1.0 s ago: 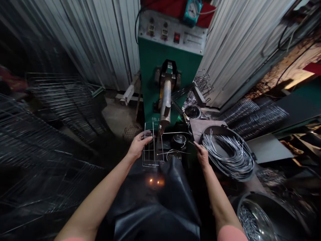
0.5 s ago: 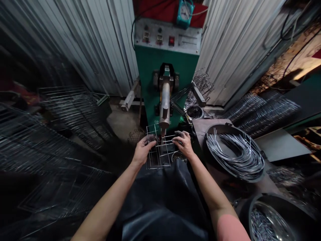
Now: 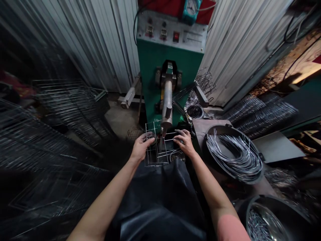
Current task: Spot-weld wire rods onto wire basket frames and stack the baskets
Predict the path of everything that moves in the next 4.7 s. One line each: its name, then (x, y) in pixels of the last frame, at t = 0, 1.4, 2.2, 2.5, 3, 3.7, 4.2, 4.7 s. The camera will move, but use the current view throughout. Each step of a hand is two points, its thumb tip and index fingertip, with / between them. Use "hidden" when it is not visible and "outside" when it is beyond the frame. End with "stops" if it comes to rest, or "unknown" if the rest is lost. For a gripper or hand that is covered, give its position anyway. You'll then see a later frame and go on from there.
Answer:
wire basket with arched handle: (157, 145) (156, 147) (135, 169) (139, 205) (150, 190) (147, 178) (139, 177) (137, 176)
left hand: (155, 139)/(152, 133) (155, 136)/(152, 132) (123, 161)/(124, 155) (126, 180)/(130, 180) (127, 181)/(141, 187) (145, 185)/(139, 183) (135, 180)/(129, 178) (130, 173)/(125, 171)
right hand: (173, 139)/(172, 139) (172, 135)/(172, 136) (199, 155)/(201, 144) (181, 199)/(178, 183) (175, 202)/(173, 205) (173, 176)/(170, 178) (194, 148)/(193, 145) (195, 156)/(194, 156)

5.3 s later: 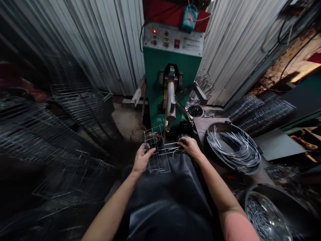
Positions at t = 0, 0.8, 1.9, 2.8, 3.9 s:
wire basket with arched handle: (157, 151) (163, 141) (163, 142) (163, 138) (163, 139)
left hand: (154, 148)/(149, 149) (161, 137)/(157, 129) (161, 135)/(158, 129) stops
right hand: (177, 143)/(177, 143) (180, 130)/(177, 130) (179, 130)/(178, 128) (175, 132)/(176, 132) (176, 134)/(178, 135)

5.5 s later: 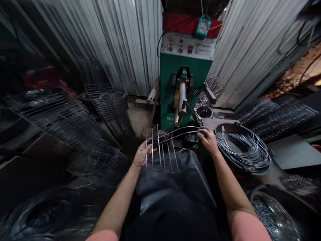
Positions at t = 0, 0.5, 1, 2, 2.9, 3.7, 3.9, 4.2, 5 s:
wire basket with arched handle: (161, 151) (169, 137) (173, 134) (162, 150) (170, 192) (173, 185) (175, 183) (176, 181) (179, 180)
left hand: (153, 145)/(153, 139) (167, 131)/(165, 128) (170, 127)/(167, 125) (143, 145)/(145, 141) (166, 137)/(167, 132) (170, 133)/(171, 133) (170, 132)/(172, 132) (171, 129)/(171, 130) (172, 128)/(170, 130)
right hand: (196, 133)/(195, 132) (185, 129)/(187, 130) (187, 123)/(189, 124) (201, 134)/(198, 132) (184, 135)/(182, 134) (183, 134)/(180, 132) (184, 134)/(179, 130) (185, 131)/(181, 128) (182, 129)/(182, 130)

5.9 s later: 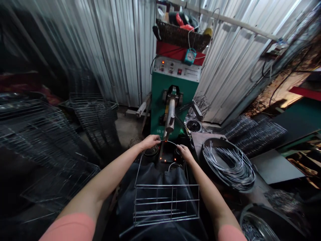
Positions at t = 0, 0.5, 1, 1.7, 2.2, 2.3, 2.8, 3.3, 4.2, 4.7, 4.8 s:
wire basket with arched handle: (166, 201) (165, 199) (158, 201) (148, 205) (133, 198) (140, 196) (144, 191) (145, 189) (150, 189) stops
short wire rod: hidden hidden hidden hidden hidden (243, 219) (177, 162) (161, 172) (158, 193) (157, 198) (158, 199)
left hand: (160, 142)/(159, 143) (159, 142)/(158, 142) (130, 214)/(135, 205) (118, 211)/(120, 217) (130, 204)/(126, 205) (136, 198)/(132, 199) (141, 199)/(136, 202) (121, 193)/(119, 191) (126, 194)/(131, 181) stops
right hand: (177, 145)/(177, 150) (179, 146)/(176, 151) (248, 238)/(247, 235) outside unknown

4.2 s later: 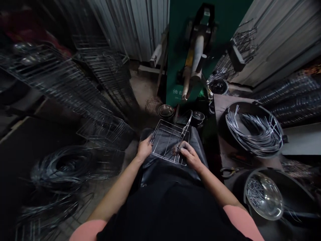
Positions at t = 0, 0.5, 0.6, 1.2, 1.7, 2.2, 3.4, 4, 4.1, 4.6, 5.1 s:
wire basket with arched handle: (170, 143) (169, 142) (168, 143) (170, 143) (169, 144) (164, 143) (169, 127) (168, 121) (168, 120) (169, 117) (168, 116)
short wire rod: (179, 147) (178, 151) (178, 151) (178, 150) (177, 146) (193, 123) (191, 111) (189, 107) (189, 105) (190, 102) (189, 102)
left hand: (150, 143)/(153, 135) (151, 142)/(152, 134) (151, 142)/(152, 134) (154, 139)/(154, 132) (151, 138)/(148, 131) (164, 151)/(161, 142) (165, 126)/(162, 127) (165, 121)/(162, 121) (166, 119)/(162, 119) (167, 116)/(163, 117) (167, 114)/(162, 116)
right hand: (182, 150)/(181, 153) (182, 154)/(180, 156) (183, 155)/(180, 158) (180, 152)/(179, 154) (179, 147)/(178, 148) (196, 118)/(196, 121) (194, 110)/(190, 115) (191, 105)/(189, 110) (191, 104)/(189, 109) (191, 101)/(189, 105) (191, 101)/(189, 105)

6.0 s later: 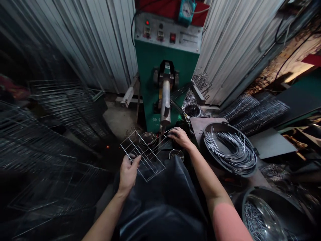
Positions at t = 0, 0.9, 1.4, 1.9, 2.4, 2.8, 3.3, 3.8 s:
wire basket with arched handle: (143, 156) (139, 151) (116, 182) (153, 204) (151, 197) (146, 197) (150, 206) (152, 204)
left hand: (141, 155)/(135, 156) (137, 148)/(130, 149) (106, 183)/(101, 183) (138, 191)/(146, 191) (138, 205)/(140, 194) (115, 203)/(112, 191) (134, 220)/(127, 219) (134, 221)/(123, 228)
right hand: (168, 135)/(167, 134) (165, 132)/(164, 131) (199, 172)/(196, 169) (191, 221)/(191, 202) (173, 211)/(176, 199) (172, 216)/(175, 206) (165, 181)/(161, 177) (170, 186)/(166, 190)

